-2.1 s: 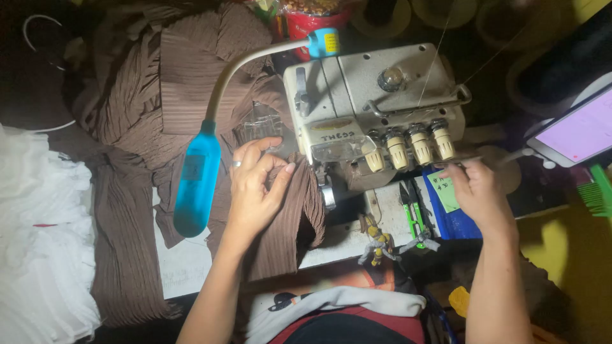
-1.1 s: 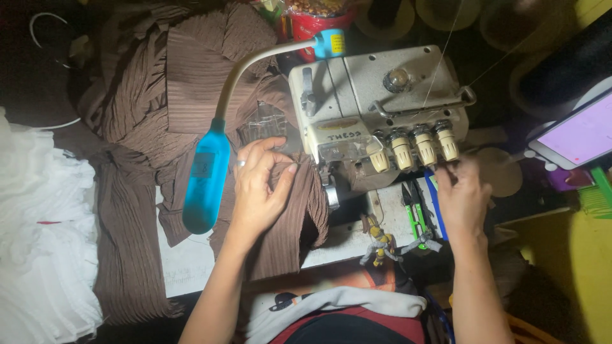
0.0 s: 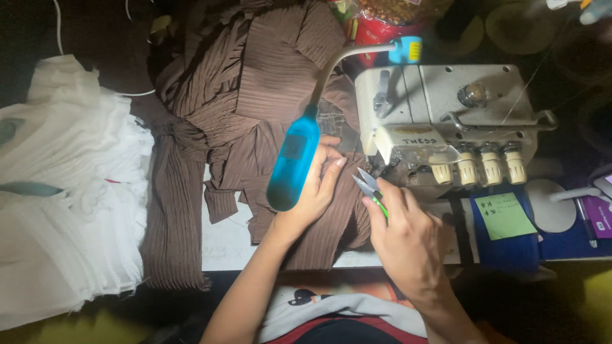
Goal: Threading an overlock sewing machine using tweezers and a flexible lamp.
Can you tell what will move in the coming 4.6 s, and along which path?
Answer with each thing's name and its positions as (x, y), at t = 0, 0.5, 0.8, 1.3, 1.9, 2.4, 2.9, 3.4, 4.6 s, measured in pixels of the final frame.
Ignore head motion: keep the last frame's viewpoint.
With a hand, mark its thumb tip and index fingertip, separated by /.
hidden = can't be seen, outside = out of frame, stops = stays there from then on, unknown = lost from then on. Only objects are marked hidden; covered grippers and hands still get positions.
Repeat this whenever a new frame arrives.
green thread snips: (374, 194) (370, 199) (430, 244) (427, 247) (450, 243) (454, 226) (469, 236) stops
brown pleated garment piece: (330, 218) (332, 218) (330, 197) (331, 197) (327, 191) (316, 189) (316, 170) (312, 170) (314, 185)
left hand: (340, 159)/(338, 160) (336, 157)/(338, 159) (324, 132)/(318, 118) (338, 103)/(335, 98) (310, 150)/(295, 124) (289, 162)/(297, 137) (327, 209)/(327, 186) (276, 236)/(256, 218) (206, 214)/(205, 210)
right hand: (367, 200)/(378, 183) (365, 201)/(369, 194) (420, 247)/(430, 234) (411, 252)/(423, 233) (440, 250)/(451, 232) (438, 239)/(449, 226) (607, 207)/(572, 206) outside (344, 247)/(339, 233)

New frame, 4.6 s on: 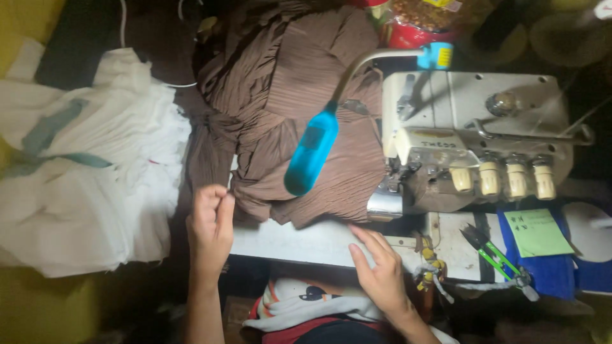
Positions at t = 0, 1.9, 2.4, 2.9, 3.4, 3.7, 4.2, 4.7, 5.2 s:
brown pleated garment piece: (330, 182) (332, 194) (321, 163) (308, 198) (302, 206) (317, 200) (344, 182) (357, 189) (358, 190)
left hand: (227, 198)/(227, 194) (310, 210)/(312, 191) (302, 212)/(284, 209) (290, 169)/(298, 177) (264, 172)/(263, 149) (251, 167)/(276, 160) (377, 226)/(390, 201) (369, 202)/(356, 171) (377, 187)/(352, 157)

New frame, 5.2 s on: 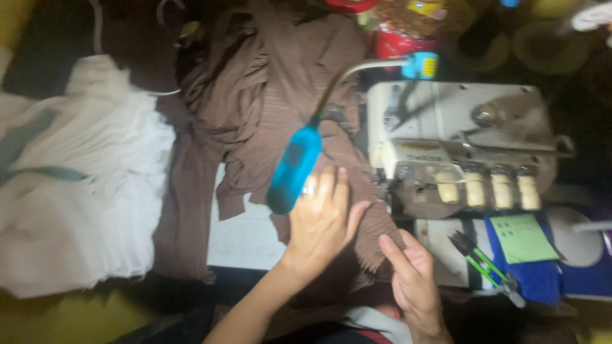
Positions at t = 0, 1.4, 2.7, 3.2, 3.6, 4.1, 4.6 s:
brown pleated garment piece: (349, 201) (343, 197) (358, 213) (360, 214) (360, 216) (339, 196) (343, 205)
left hand: (368, 201)/(342, 169) (365, 265)/(352, 236) (363, 195)/(346, 197) (353, 202)/(349, 209) (349, 191)/(350, 201) (368, 242)/(387, 227) (367, 257)/(385, 250)
right hand: (383, 240)/(375, 234) (380, 245)/(372, 237) (381, 232)/(369, 239) (378, 245)/(372, 259) (389, 235)/(386, 251) (393, 241)/(382, 236) (379, 264)/(377, 241)

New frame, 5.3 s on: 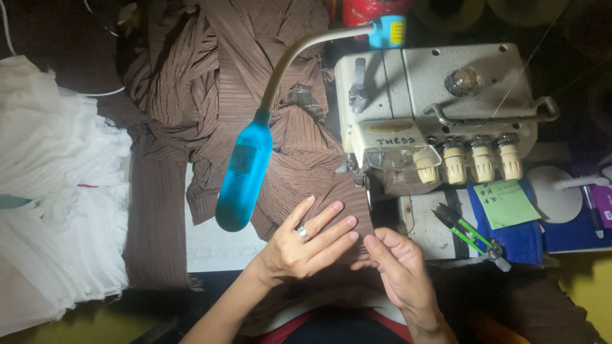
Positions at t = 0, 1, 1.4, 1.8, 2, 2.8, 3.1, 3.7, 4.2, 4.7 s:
green thread snips: (465, 232) (465, 232) (465, 232) (450, 235) (439, 236) (346, 183) (330, 168) (378, 273) (391, 265) (436, 230)
brown pleated garment piece: (316, 191) (300, 169) (308, 209) (312, 205) (311, 206) (311, 210) (302, 217) (307, 204) (320, 198) (297, 190)
left hand: (340, 247)/(354, 235) (316, 182)/(310, 153) (299, 154)/(325, 137) (313, 151)/(316, 157) (310, 147)/(315, 160) (308, 153)/(317, 161) (308, 157)/(314, 163) (285, 145)/(294, 128) (323, 188)/(298, 157) (311, 178)/(310, 151)
right hand: (368, 241)/(360, 242) (364, 227)/(359, 253) (406, 232)/(408, 229) (443, 242)/(450, 221) (425, 241)/(436, 217) (339, 197)/(354, 172) (332, 182)/(339, 165) (363, 275)/(367, 255) (375, 268)/(381, 247) (428, 234)/(433, 214)

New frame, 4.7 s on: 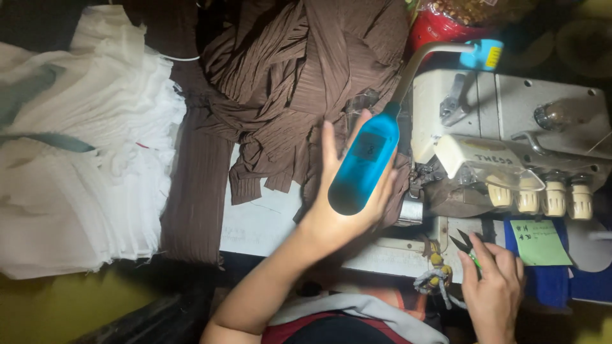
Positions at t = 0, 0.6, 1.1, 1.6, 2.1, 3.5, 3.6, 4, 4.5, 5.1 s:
brown pleated garment piece: (368, 186) (370, 192) (373, 195) (397, 201) (408, 204) (335, 113) (337, 106) (350, 85) (345, 98) (387, 80)
left hand: (384, 177)/(391, 151) (392, 201)/(373, 177) (357, 111)/(370, 126) (405, 184)/(388, 179) (363, 249)/(360, 232) (386, 184)/(390, 146) (382, 157)/(391, 122) (366, 124)/(375, 102) (322, 141)/(328, 127) (340, 291)/(340, 294)
right hand: (463, 255)/(473, 236) (459, 246)/(471, 233) (460, 246)/(471, 233) (507, 251)/(510, 243) outside (407, 300)/(399, 292) (403, 294)/(395, 285) (391, 270)/(385, 266) (390, 275)/(383, 272) (552, 342)/(551, 339)

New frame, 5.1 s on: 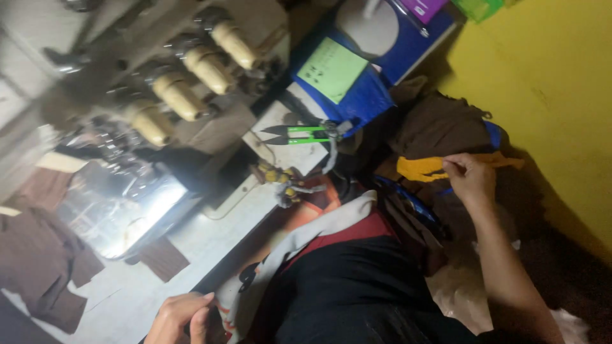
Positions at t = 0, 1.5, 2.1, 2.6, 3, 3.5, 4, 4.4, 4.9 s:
brown pleated fabric panel: (445, 129) hidden (191, 285) (200, 196) (179, 226) (206, 197) (216, 181) (219, 181) (211, 190)
yellow fabric strip: (449, 166) (398, 276) (398, 276) hidden hidden hidden hidden hidden hidden
left hand: (197, 308)/(211, 303) (260, 310)/(266, 301) (116, 302)/(115, 285) (187, 260)/(183, 253) (144, 283)/(152, 267) (140, 144)/(122, 166) outside outside outside
right hand: (443, 166)/(443, 164) (474, 203)/(464, 179) (259, 256)/(256, 256) (227, 203)/(210, 181) (219, 246)/(205, 220) (246, 198)/(236, 201) (252, 191)/(241, 188) (252, 187)/(243, 188) (247, 193)/(235, 185)

